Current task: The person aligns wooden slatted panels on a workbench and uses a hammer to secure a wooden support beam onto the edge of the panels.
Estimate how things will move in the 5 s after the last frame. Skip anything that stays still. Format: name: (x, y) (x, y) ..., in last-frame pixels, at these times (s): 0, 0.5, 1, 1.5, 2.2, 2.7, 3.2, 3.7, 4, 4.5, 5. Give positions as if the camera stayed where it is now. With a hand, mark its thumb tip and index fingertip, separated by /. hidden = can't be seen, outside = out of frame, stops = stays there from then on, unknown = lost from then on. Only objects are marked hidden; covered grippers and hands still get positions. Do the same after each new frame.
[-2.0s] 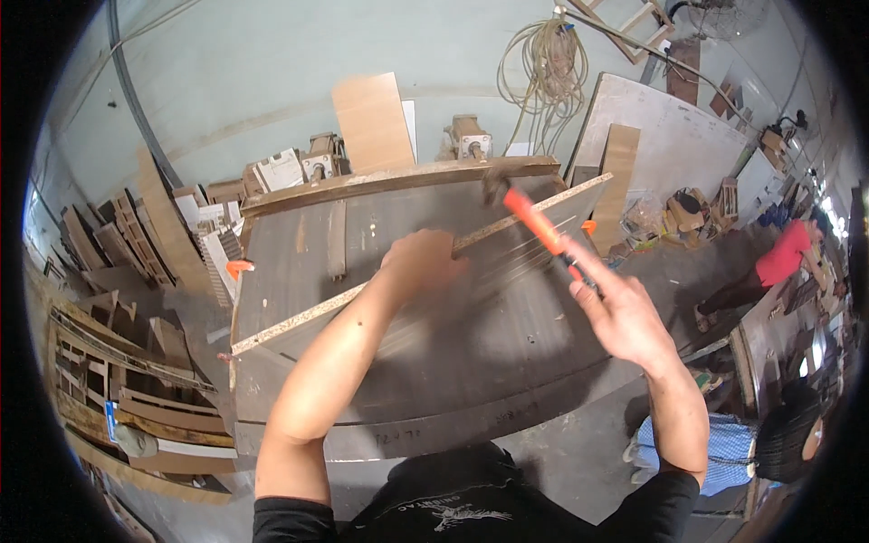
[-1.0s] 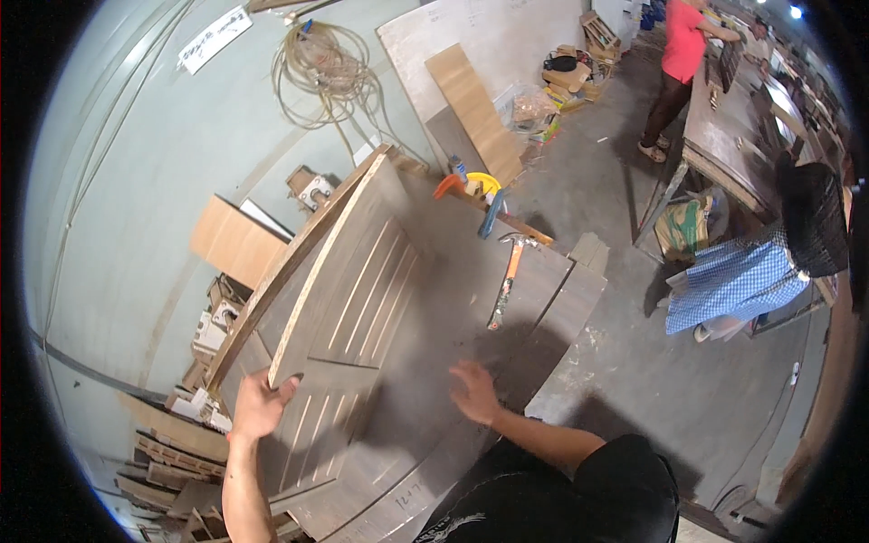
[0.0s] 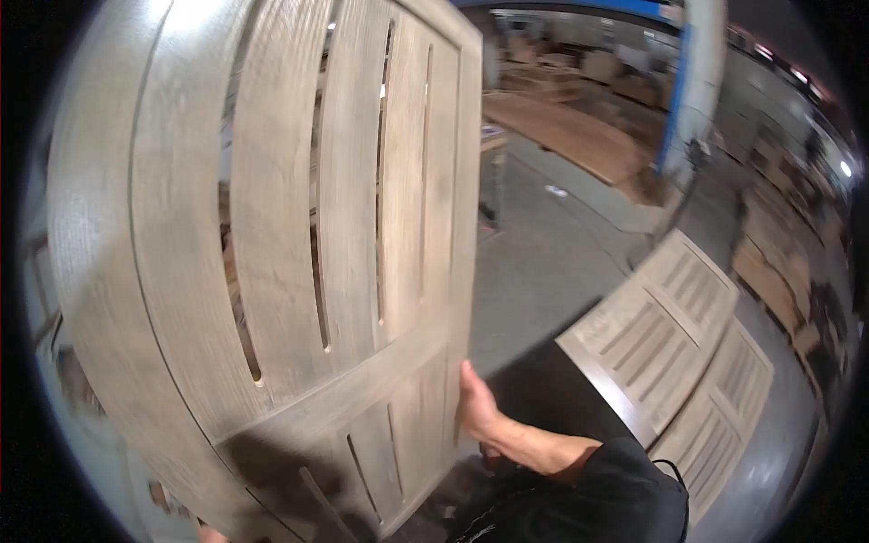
claw hammer with orange handle: (284, 404) (284, 404) (284, 404) (284, 404) (284, 404) (284, 404) (284, 404) (284, 404) (285, 412) (270, 435) (271, 428)
slatted wooden door panel: (346, 387) (648, 242) (694, 312) (681, 304) (681, 296) (670, 295) (634, 230) stops
slatted wooden door panel: hidden hidden hidden hidden hidden hidden (357, 372) (357, 372) (357, 372) (357, 372) (326, 354)
left hand: (262, 541)/(253, 523) (485, 331)/(492, 332) (584, 321)/(583, 331) (592, 318)/(581, 301) (550, 365)/(571, 334) (568, 364)/(587, 332) (488, 405)/(475, 390) (350, 381)/(335, 378) (313, 432)/(297, 430) (296, 438)/(290, 445) (322, 392)/(306, 402)
right hand: (462, 363)/(434, 364) (708, 346)/(713, 325) (695, 394)/(707, 391) (691, 383)/(707, 380) (629, 433)/(663, 430) (639, 439)/(662, 418) (621, 307)/(625, 285) (499, 284)/(495, 266) (442, 300)/(440, 286) (402, 347)/(398, 345) (340, 343)/(339, 341)

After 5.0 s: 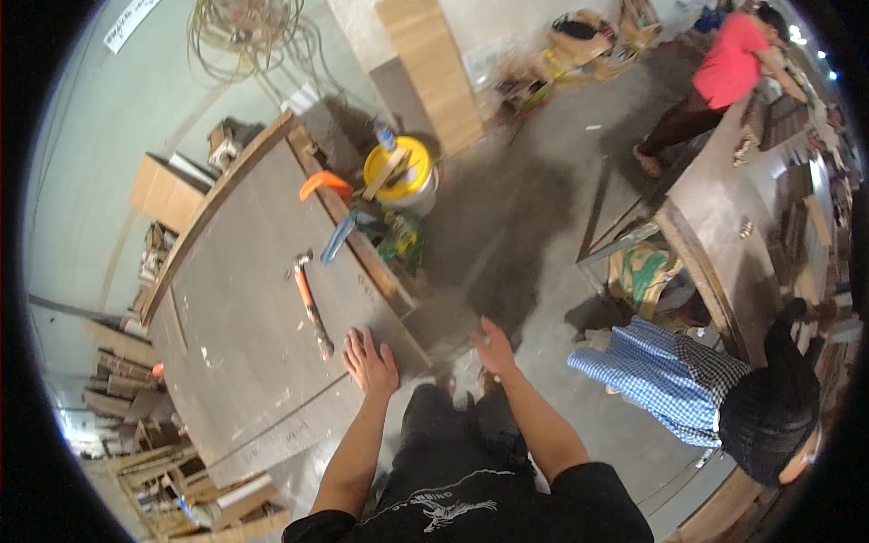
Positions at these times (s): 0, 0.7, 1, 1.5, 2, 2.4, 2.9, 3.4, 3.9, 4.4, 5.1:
slatted wooden door panel: (445, 330) (459, 360) (459, 366) (482, 345) (502, 318) (266, 366) (228, 378) (209, 338) (205, 345) (202, 343) (216, 339)
left hand: (384, 348)/(365, 330) (395, 360)/(380, 339) (482, 386)/(479, 365) (472, 341)/(461, 336) (361, 433)/(349, 400) (265, 484)/(270, 468) (259, 462)/(263, 452) (236, 411)/(224, 403) (244, 421)/(231, 409) (239, 424)/(226, 413) (202, 339)/(189, 337)
right hand: (472, 336)/(481, 322) (483, 359)/(489, 347) (486, 367)/(491, 354) (501, 376)/(500, 377) (497, 383)/(480, 377) (464, 422)/(472, 408) (317, 386)/(317, 359) (271, 335)/(274, 312) (280, 361)/(272, 347) (268, 369)/(263, 356) (235, 303)/(234, 287)

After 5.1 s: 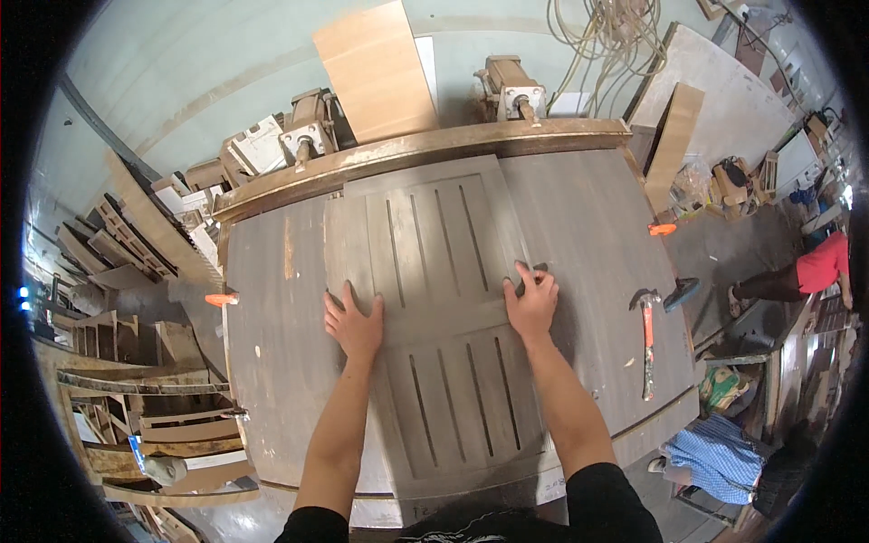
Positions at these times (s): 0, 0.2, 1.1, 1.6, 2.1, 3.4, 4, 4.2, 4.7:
claw hammer with orange handle: (649, 338) (649, 338) (649, 338) (649, 338) (649, 338) (649, 338) (641, 326) (640, 345) (764, 381)
slatted wooden door panel: (443, 320) (445, 320) (444, 320) (446, 317) (459, 316) (562, 460) (555, 368) (600, 364) (595, 370)
right hand: (508, 285)/(521, 266) (514, 283)/(524, 267) (513, 284)/(522, 266) (515, 296)/(526, 274) (542, 409)/(570, 384) outside/(500, 493) (623, 365)/(643, 346) (629, 376)/(635, 366) (731, 434)/(746, 401)

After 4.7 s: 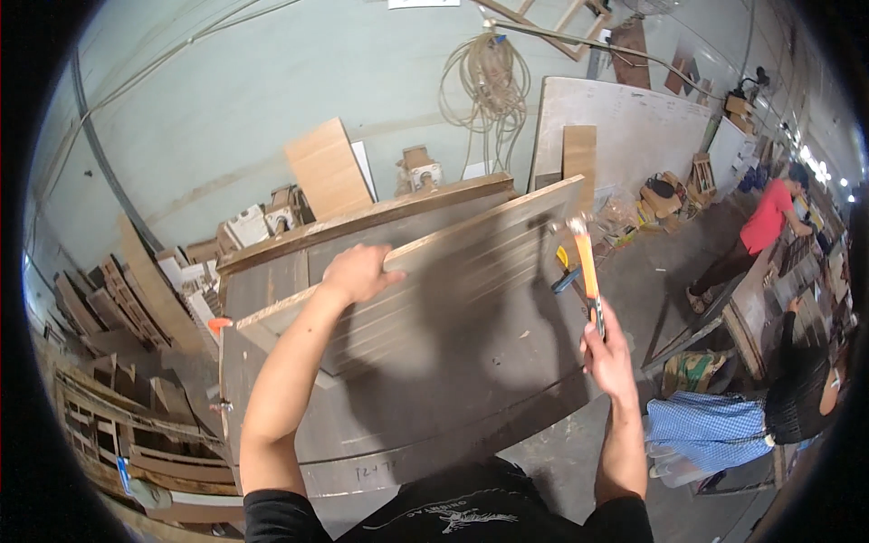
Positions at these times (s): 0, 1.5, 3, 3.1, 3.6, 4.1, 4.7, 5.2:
claw hammer with orange handle: (589, 271) (552, 258) (564, 345) stops
slatted wooden door panel: (428, 292) (404, 293) (534, 270) (557, 286) (682, 503) hidden hidden hidden
left hand: (400, 277)/(383, 262) (403, 277)/(383, 265) (371, 284)/(364, 269) (362, 293)/(363, 293) (550, 413)/(586, 376) outside outside outside
right hand: (586, 326)/(592, 299) (550, 313)/(556, 287) (523, 375)/(507, 372) (563, 395)/(544, 398) outside unknown

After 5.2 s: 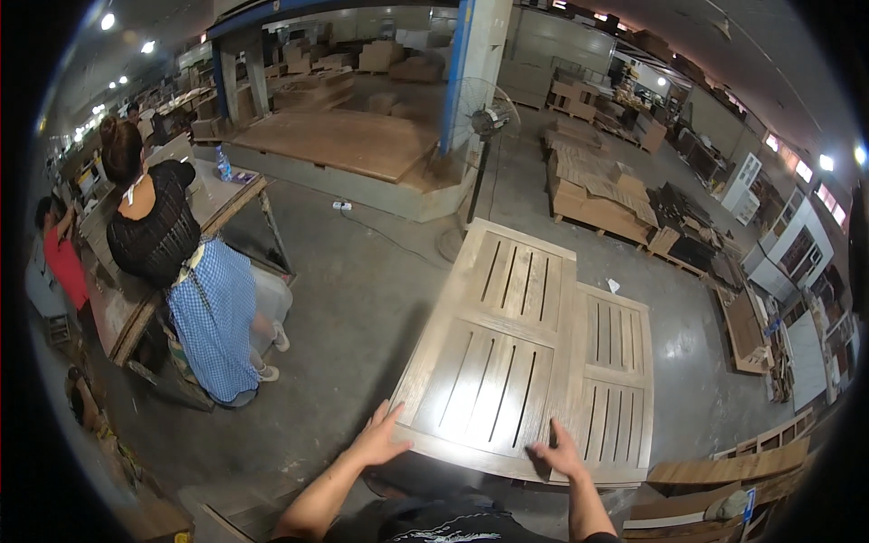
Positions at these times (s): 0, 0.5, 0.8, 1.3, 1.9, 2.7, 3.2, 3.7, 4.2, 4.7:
slatted wooden door panel: (505, 326) (505, 329) (497, 323) (484, 312) stops
slatted wooden door panel: hidden hidden hidden (270, 509) (270, 509) (259, 508) (270, 492) (228, 504) (205, 525) hidden
left hand: (412, 442)/(399, 402) (401, 449)/(397, 412) (402, 446)/(396, 409) (392, 463)/(381, 440) outside outside outside (239, 509)/(237, 510) outside outside
right hand: (531, 448)/(553, 420) (513, 486)/(542, 443) (511, 484)/(544, 442) (465, 428)/(478, 394) (233, 501)/(217, 483) (236, 510)/(245, 508) (247, 476)/(254, 481) (205, 478)/(209, 491) (259, 520)/(268, 534) outside

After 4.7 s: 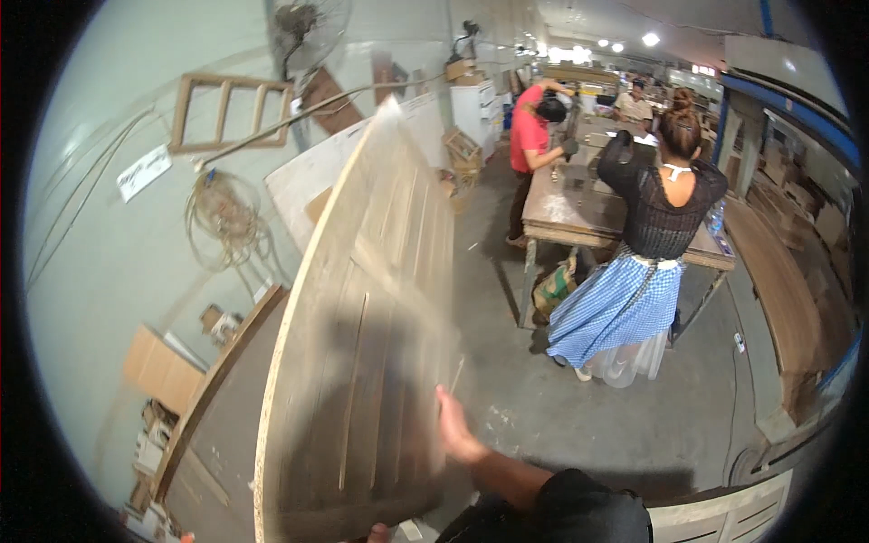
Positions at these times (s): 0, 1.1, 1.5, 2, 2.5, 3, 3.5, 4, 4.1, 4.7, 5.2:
slatted wooden door panel: (387, 292) (266, 457) (264, 456) (272, 462) stops
left hand: (371, 520)/(339, 503) (298, 542)/outside (307, 529)/(283, 525) (307, 537)/(287, 533) (296, 529)/(281, 525) (278, 515)/(260, 512) (241, 480)/(224, 484) stops
right hand: (440, 385)/(425, 391) (320, 436)/(319, 421) (310, 438)/(307, 422) (316, 443)/(309, 433) (313, 444)/(307, 432) (305, 434)/(298, 416) (277, 420)/(269, 410) stops

